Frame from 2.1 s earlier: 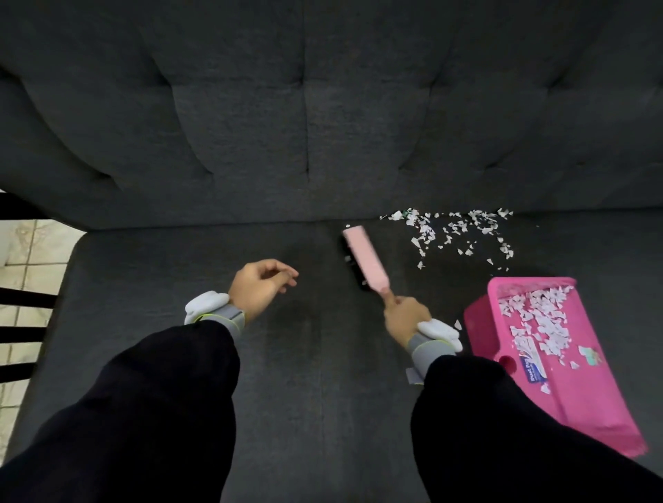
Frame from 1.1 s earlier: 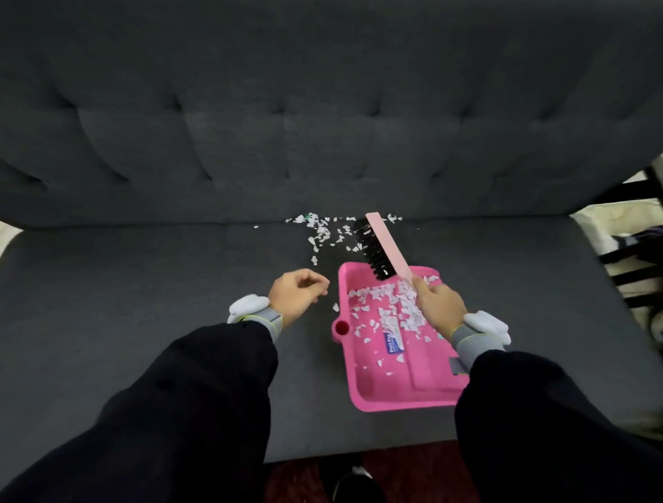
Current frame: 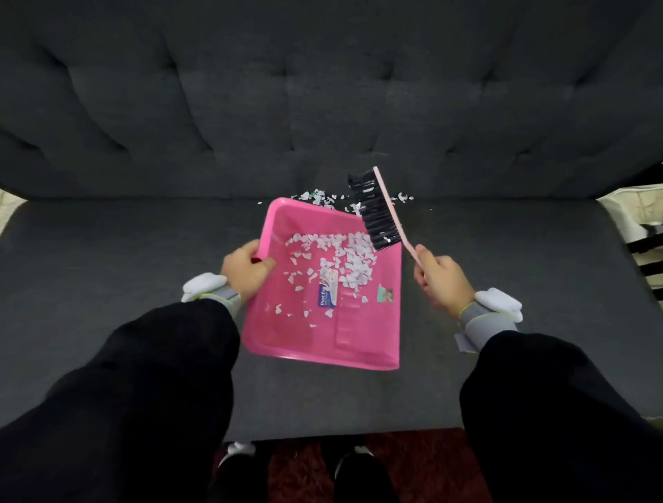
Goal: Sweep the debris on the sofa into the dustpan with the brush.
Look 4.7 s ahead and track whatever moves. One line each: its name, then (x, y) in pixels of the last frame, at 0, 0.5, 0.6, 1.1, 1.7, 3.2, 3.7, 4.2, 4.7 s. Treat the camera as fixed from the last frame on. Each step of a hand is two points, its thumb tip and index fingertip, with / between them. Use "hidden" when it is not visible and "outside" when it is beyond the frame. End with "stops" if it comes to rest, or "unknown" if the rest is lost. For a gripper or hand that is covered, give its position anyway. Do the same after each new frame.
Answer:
pink hand brush: (386, 218) (379, 250) (378, 257) (295, 274) (298, 208) (436, 226) (326, 232) (363, 226) (352, 240)
pink dustpan: (326, 285) (223, 279) (219, 279) (224, 279) (167, 232) (253, 231) (254, 230) (253, 232) (243, 249)
left hand: (273, 259)/(274, 247) (168, 252)/(169, 244) (157, 256)/(159, 247) (161, 256)/(166, 248) (102, 209)/(104, 202) (199, 206)/(195, 197) (199, 211)/(195, 191) (199, 215)/(197, 194) (187, 229)/(186, 209)
right hand: (417, 246)/(421, 284) (391, 269)/(397, 303) (389, 277)/(395, 307) (301, 301)/(308, 327) (305, 227)/(319, 243) (436, 250)/(444, 256) (342, 255)/(342, 255) (368, 251)/(373, 249) (360, 271)/(359, 264)

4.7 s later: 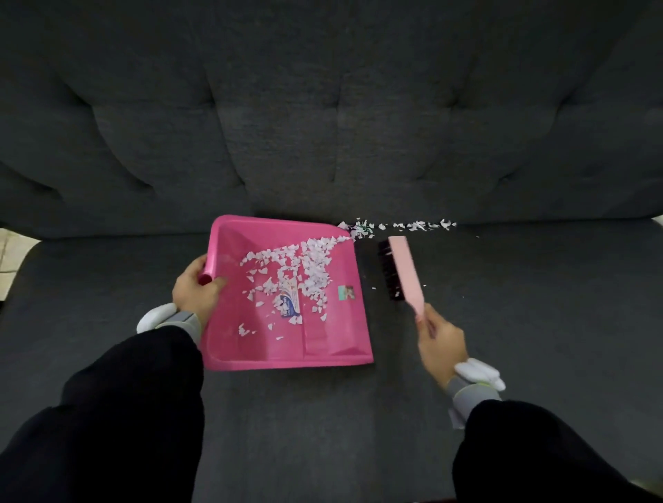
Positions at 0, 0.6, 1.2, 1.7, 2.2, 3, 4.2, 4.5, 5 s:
pink hand brush: (405, 280) (388, 315) (437, 272) (329, 296) (490, 234) (342, 260) (459, 228) (376, 242) (384, 245)
pink dustpan: (286, 295) (277, 312) (243, 301) (250, 298) (257, 275) (260, 278) (254, 284) (257, 283) (262, 280)
left hand: (226, 278)/(223, 253) (213, 303)/(210, 278) (175, 294)/(171, 267) (175, 287)/(173, 262) (194, 256)/(184, 236) (194, 256)/(188, 237) (200, 260)/(190, 242) stops
right hand: (417, 317)/(413, 306) (409, 354)/(410, 342) (446, 308)/(449, 305) (345, 335)/(341, 316) (486, 264)/(486, 271) (369, 290)/(363, 269) (440, 255)/(438, 256) (380, 273)/(386, 261) (394, 274)/(404, 251)

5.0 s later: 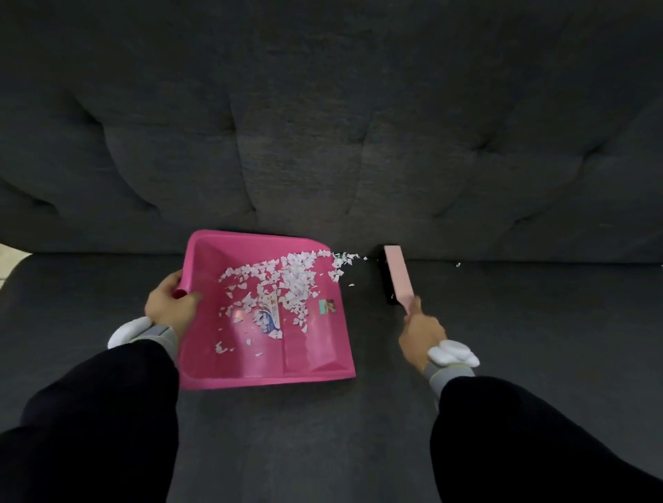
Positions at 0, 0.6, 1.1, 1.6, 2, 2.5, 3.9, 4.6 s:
pink hand brush: (399, 283) (376, 289) (392, 300) (366, 339) (371, 328) (283, 270) (509, 284) (471, 284)
pink dustpan: (265, 310) (271, 310) (272, 315) (270, 368) (268, 399) stops
left hand: (202, 296)/(194, 271) (203, 296)/(196, 270) (204, 302)/(203, 276) (203, 358)/(200, 330) (201, 361)/(168, 338) (226, 270)/(228, 266) (318, 275)/(328, 275) (314, 280)/(322, 279)
right hand: (409, 316)/(420, 291) (386, 324)/(396, 299) (392, 338)/(405, 315) (380, 382)/(383, 355) (397, 359)/(414, 391) (311, 278)/(319, 287) (531, 302)/(541, 321) (494, 305)/(498, 322)

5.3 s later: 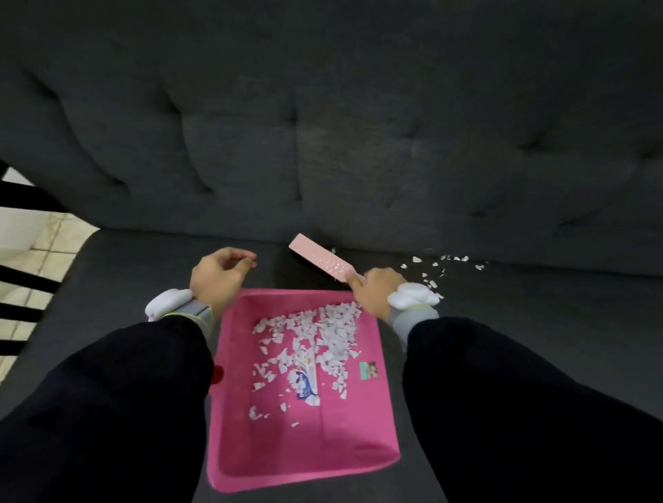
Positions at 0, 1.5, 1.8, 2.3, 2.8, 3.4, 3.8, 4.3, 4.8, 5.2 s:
pink hand brush: (326, 262) (360, 287) (361, 303) (466, 282) (467, 302) (424, 308) (536, 282) (490, 271) (477, 276) (414, 297)
pink dustpan: (300, 381) (300, 381) (309, 363) (316, 324) (338, 292) stops
left hand: (251, 258)/(259, 255) (252, 298)/(252, 286) (249, 330)/(227, 303) (264, 302)/(256, 279) (295, 254)/(284, 239) (293, 262)/(283, 242) (292, 250)/(281, 235) (291, 251)/(282, 236) (292, 254)/(283, 235) (293, 258)/(285, 237)
right hand: (352, 271)/(366, 295) (381, 302)/(395, 339) (385, 318)/(407, 357) (481, 311)/(477, 331) (474, 330)/(481, 342) (438, 336)/(439, 352) (529, 306)/(544, 301) (481, 300)/(483, 289) (490, 307)/(484, 281) (433, 339)/(431, 306)

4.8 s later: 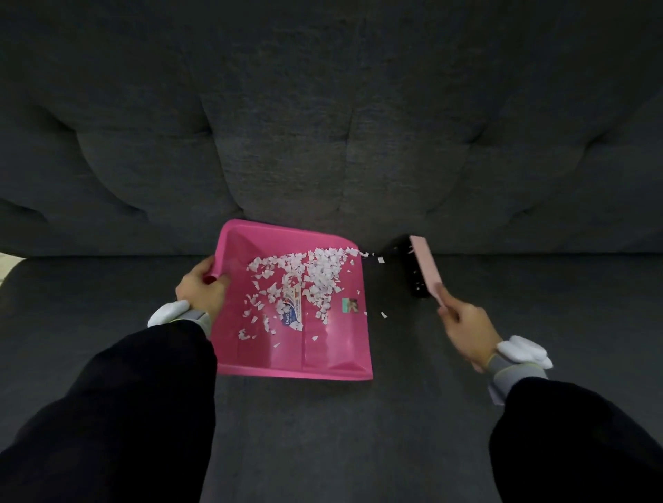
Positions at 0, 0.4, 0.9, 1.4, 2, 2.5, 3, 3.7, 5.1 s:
pink hand brush: (427, 276) (363, 306) (463, 318) (417, 315) (389, 274) (392, 274) (356, 279) (343, 281) (266, 303)
pink dustpan: (292, 302) (292, 304) (271, 351) (251, 336) (250, 309) (250, 309) (244, 314) (219, 320) (189, 322)
left hand: (227, 275)/(217, 254) (229, 280)/(220, 256) (204, 332)/(200, 301) (182, 320)/(173, 294) (180, 284)/(166, 270) (177, 292)/(164, 272) (173, 297)/(162, 276) (144, 307)/(140, 285) (111, 309)/(105, 288)
right hand: (440, 308)/(434, 281) (384, 348)/(382, 313) (460, 363)/(471, 332) (419, 359)/(425, 328) (384, 305)/(390, 284) (404, 304)/(400, 276) (369, 313)/(364, 283) (358, 314)/(353, 285) (293, 335)/(285, 305)

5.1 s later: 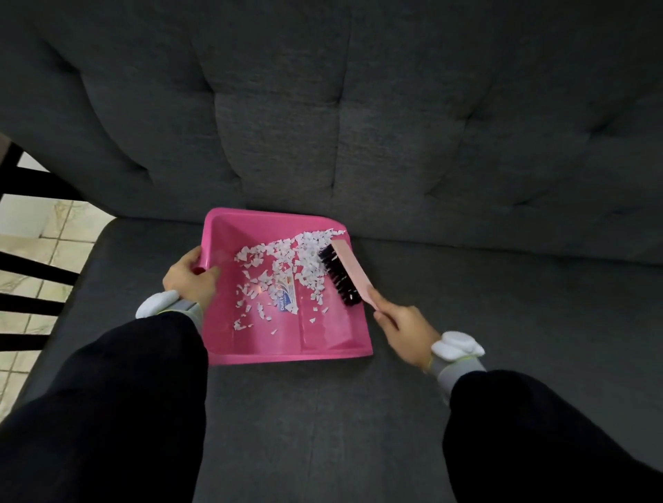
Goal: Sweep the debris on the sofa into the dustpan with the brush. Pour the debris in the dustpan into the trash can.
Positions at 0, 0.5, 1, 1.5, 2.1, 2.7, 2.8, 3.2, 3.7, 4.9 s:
pink hand brush: (352, 278) (494, 314) (419, 362) (461, 270) (393, 266) (386, 263) (424, 267) (586, 271) (439, 266) (402, 303)
pink dustpan: (284, 287) (300, 336) (313, 356) (294, 304) (290, 280) (292, 282) (298, 284) (351, 288) (343, 286) (343, 297)
left hand: (219, 267)/(211, 247) (235, 314)/(224, 284) (248, 336)/(234, 307) (230, 287)/(214, 264) (227, 256)/(214, 238) (232, 260)/(218, 239) (238, 263)/(226, 241) (294, 257)/(278, 241) (290, 256)/(278, 239) (287, 274)/(278, 253)
right hand: (378, 312)/(370, 282) (493, 356)/(499, 326) (430, 416)/(432, 375) (469, 298)/(468, 274) (423, 294)/(412, 269) (405, 298)/(398, 271) (434, 302)/(432, 276) (560, 292)/(559, 286) (447, 290)/(441, 266) (425, 348)/(422, 309)

